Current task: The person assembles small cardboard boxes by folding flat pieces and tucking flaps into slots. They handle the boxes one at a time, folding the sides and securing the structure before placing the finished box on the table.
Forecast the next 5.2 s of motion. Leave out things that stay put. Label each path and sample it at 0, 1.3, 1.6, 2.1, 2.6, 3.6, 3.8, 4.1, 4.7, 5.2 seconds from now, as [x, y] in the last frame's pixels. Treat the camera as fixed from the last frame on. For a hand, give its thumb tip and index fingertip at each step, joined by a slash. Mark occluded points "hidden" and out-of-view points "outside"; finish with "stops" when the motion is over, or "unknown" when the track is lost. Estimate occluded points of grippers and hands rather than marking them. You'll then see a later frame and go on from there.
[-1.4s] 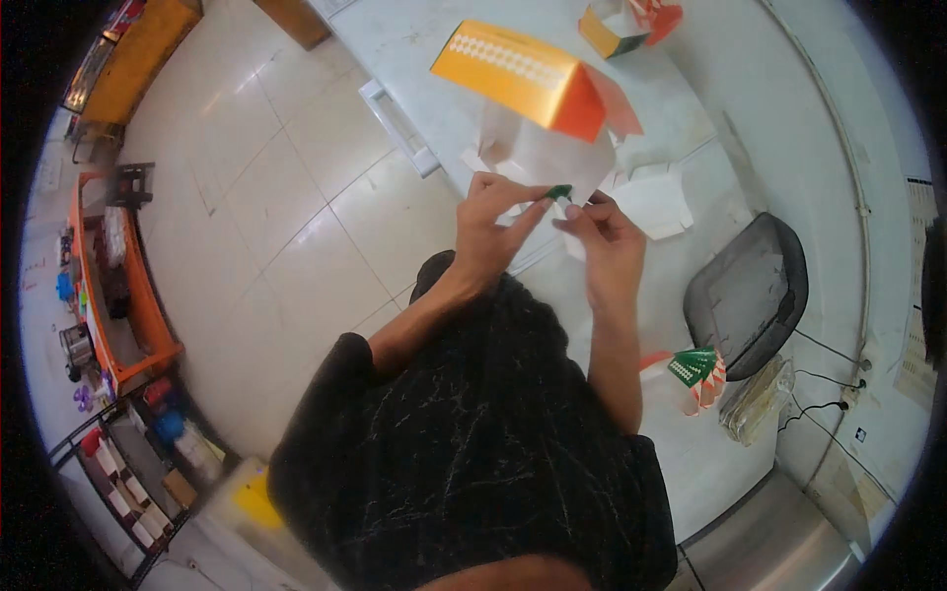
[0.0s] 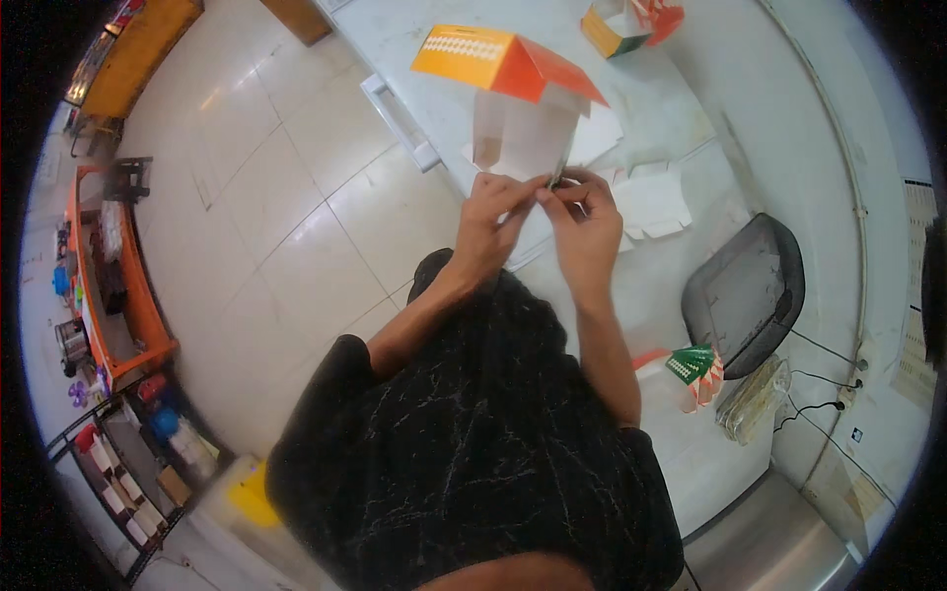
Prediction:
orange, green and yellow cardboard box: [521, 118] [532, 170] [529, 182] [519, 193] [521, 198] [524, 204] [532, 197] [530, 256] [528, 244] [528, 239]
left hand: [530, 201]/[542, 179] [537, 212]/[536, 196] [537, 215]/[538, 205] [539, 215]/[543, 205] [541, 215]/[544, 203] [535, 212]/[540, 203] [547, 231]/[546, 219] [555, 214]/[552, 203] [549, 206]/[550, 193] [547, 204]/[549, 192]
right hand: [545, 192]/[552, 194] [583, 194]/[576, 197] [572, 206]/[568, 204] [559, 211]/[558, 202] [560, 212]/[560, 202] [542, 223]/[548, 211] [553, 208]/[567, 183] [570, 209]/[570, 180] [576, 200]/[575, 186] [573, 192]/[568, 181]

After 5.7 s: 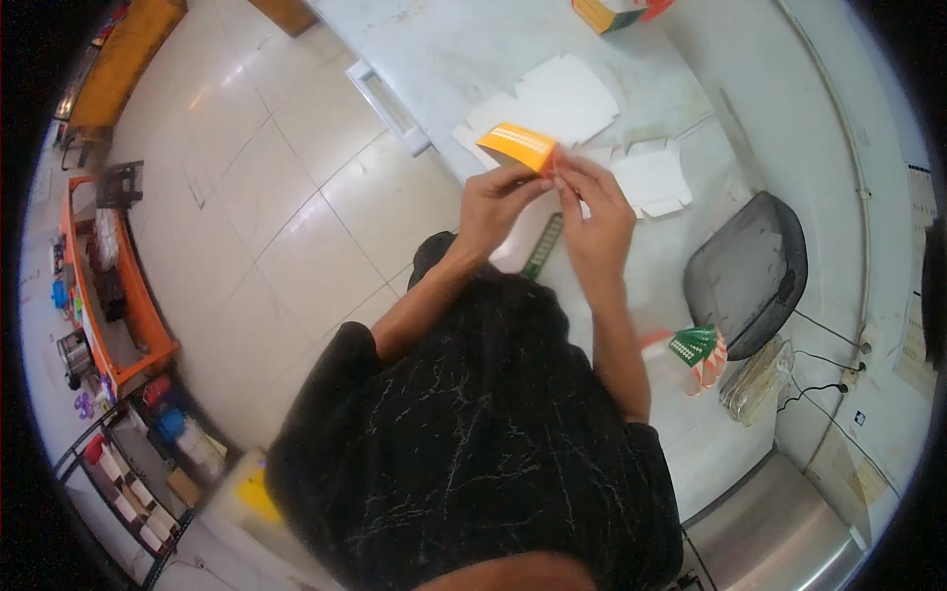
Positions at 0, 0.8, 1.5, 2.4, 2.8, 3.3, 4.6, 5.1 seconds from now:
orange, green and yellow cardboard box: [524, 210] [511, 150] [597, 273] [657, 407] [668, 376] [678, 362] [660, 350] [668, 359]
orange, green and yellow cardboard box: [645, 177] [645, 177] [645, 177] [645, 177] [645, 177] [645, 177] [645, 177] [623, 188]
left hand: [544, 186]/[546, 174] [559, 187]/[560, 169] [557, 246]/[568, 257] [672, 364]/[664, 358] [656, 339]/[653, 336] [670, 331]/[669, 326] [633, 283]/[643, 264] [561, 233]/[565, 222]
right hand: [564, 183]/[564, 168] [579, 208]/[574, 181] [631, 240]/[621, 228] [641, 388]/[637, 380] [661, 379]/[663, 379] [679, 367]/[674, 366] [644, 361]/[657, 370] [604, 325]/[615, 324]

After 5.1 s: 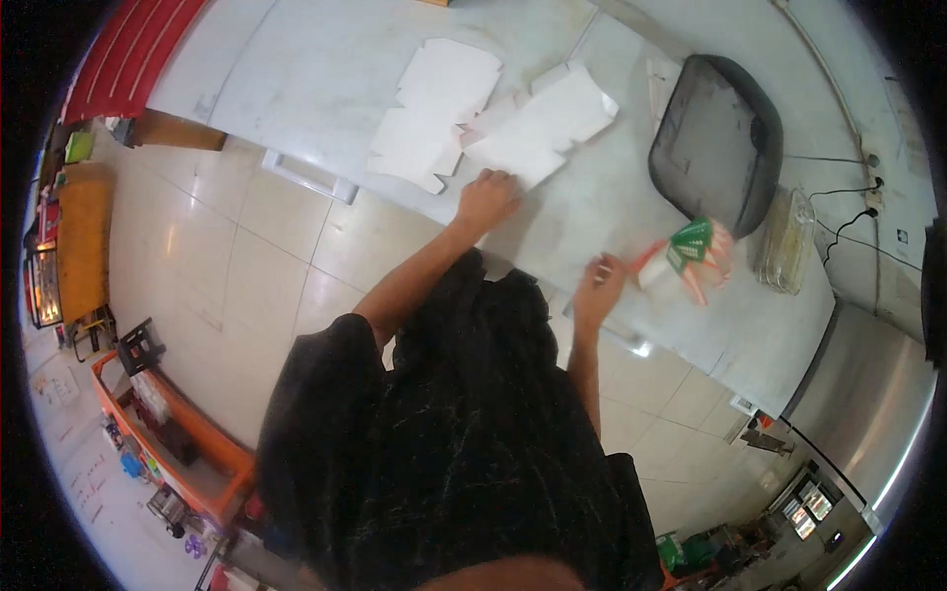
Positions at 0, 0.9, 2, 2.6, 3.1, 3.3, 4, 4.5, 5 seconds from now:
orange, green and yellow cardboard box: [542, 127] [567, 130] [624, 177] [577, 181] [576, 178] [578, 177] [532, 196] [583, 206] [595, 241]
left hand: [512, 198]/[511, 186] [527, 203]/[522, 197] [578, 268]/[579, 254] [581, 264]/[586, 251] [587, 264]/[589, 248] [588, 265]/[589, 249] [579, 258]/[580, 244] [602, 263]/[601, 250] [608, 247]/[610, 239]
right hand: [594, 262]/[605, 256] [571, 173]/[554, 168] [605, 268]/[605, 269] [606, 264]/[605, 262] [609, 260]/[612, 263] [609, 262]/[611, 265] [601, 270]/[604, 265] [615, 258]/[623, 237] [635, 266]/[633, 264]

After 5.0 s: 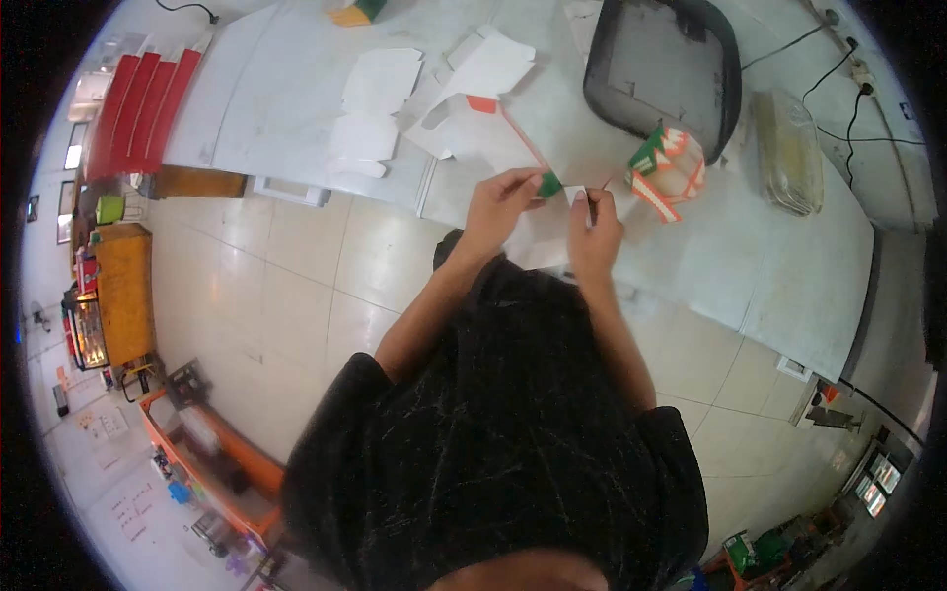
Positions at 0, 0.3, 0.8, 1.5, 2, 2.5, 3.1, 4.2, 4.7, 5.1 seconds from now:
orange, green and yellow cardboard box: [518, 174] [521, 176] [507, 171] [488, 201] [481, 215] [482, 224] [528, 197] [493, 214] stops
left hand: [535, 178]/[545, 174] [537, 188]/[545, 183] [533, 190]/[537, 181] [534, 207]/[532, 197] [538, 211]/[532, 196] [525, 223]/[519, 191] [515, 192]/[523, 176] [518, 199]/[519, 182] [515, 195]/[516, 178] [510, 188]/[513, 171]
right hand: [579, 195]/[582, 196] [587, 194]/[581, 200] [565, 201]/[562, 204] [558, 201]/[555, 200] [558, 198]/[561, 201] [549, 203]/[552, 198] [564, 185]/[559, 161] [544, 190]/[541, 182] [535, 193]/[534, 180] [518, 203]/[512, 183]

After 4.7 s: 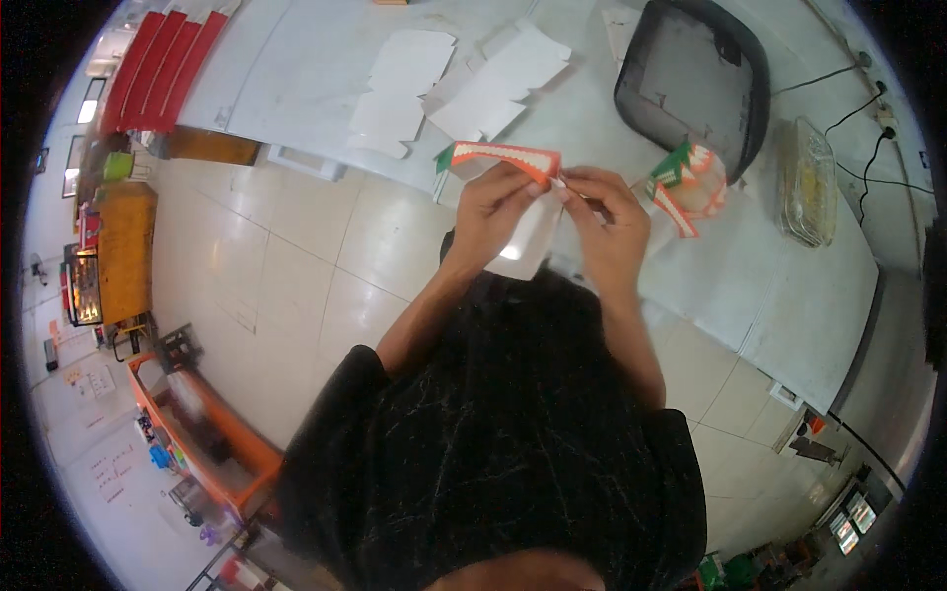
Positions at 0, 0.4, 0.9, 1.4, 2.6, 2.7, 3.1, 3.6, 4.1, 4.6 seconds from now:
orange, green and yellow cardboard box: [521, 204] [518, 204] [511, 151] [470, 163] [514, 123] [520, 119] [509, 123] [500, 124] [489, 125] [515, 109]
left hand: [541, 191]/[544, 175] [537, 184]/[542, 167] [543, 228]/[563, 221] [541, 183]/[541, 177] [529, 195]/[528, 186] [531, 197]/[532, 185] [530, 200]/[536, 190] [533, 203]/[536, 189] [526, 194]/[530, 183] [516, 194]/[516, 181]
right hand: [563, 191]/[564, 179] [546, 199]/[542, 179] [590, 168]/[596, 138] [551, 195]/[553, 164] [550, 204]/[548, 204] [552, 202]/[552, 200] [554, 199]/[558, 199] [550, 200]/[555, 201] [542, 196]/[551, 194] [552, 186]/[557, 170]

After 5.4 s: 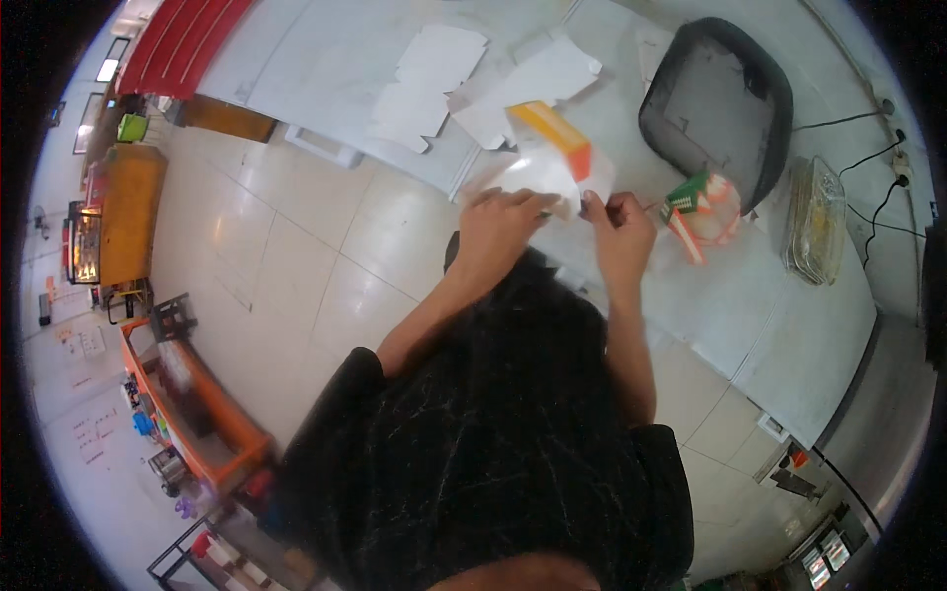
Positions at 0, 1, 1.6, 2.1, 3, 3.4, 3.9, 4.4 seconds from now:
orange, green and yellow cardboard box: [545, 165] [533, 198] [526, 205] [537, 197] [523, 241] [523, 223] [522, 214] [505, 162]
left hand: [547, 221]/[549, 205] [553, 214]/[557, 203] [542, 218]/[551, 207] [542, 226]/[540, 218] [536, 201]/[537, 191] [536, 197]/[538, 185] [541, 199]/[542, 186] [552, 200]/[553, 179]
right hand: [590, 194]/[597, 205] [574, 207]/[575, 204] [558, 221]/[559, 209] [550, 208]/[569, 181] [565, 198]/[565, 180] [563, 188]/[561, 176] [557, 194]/[556, 184] [566, 203]/[558, 188]

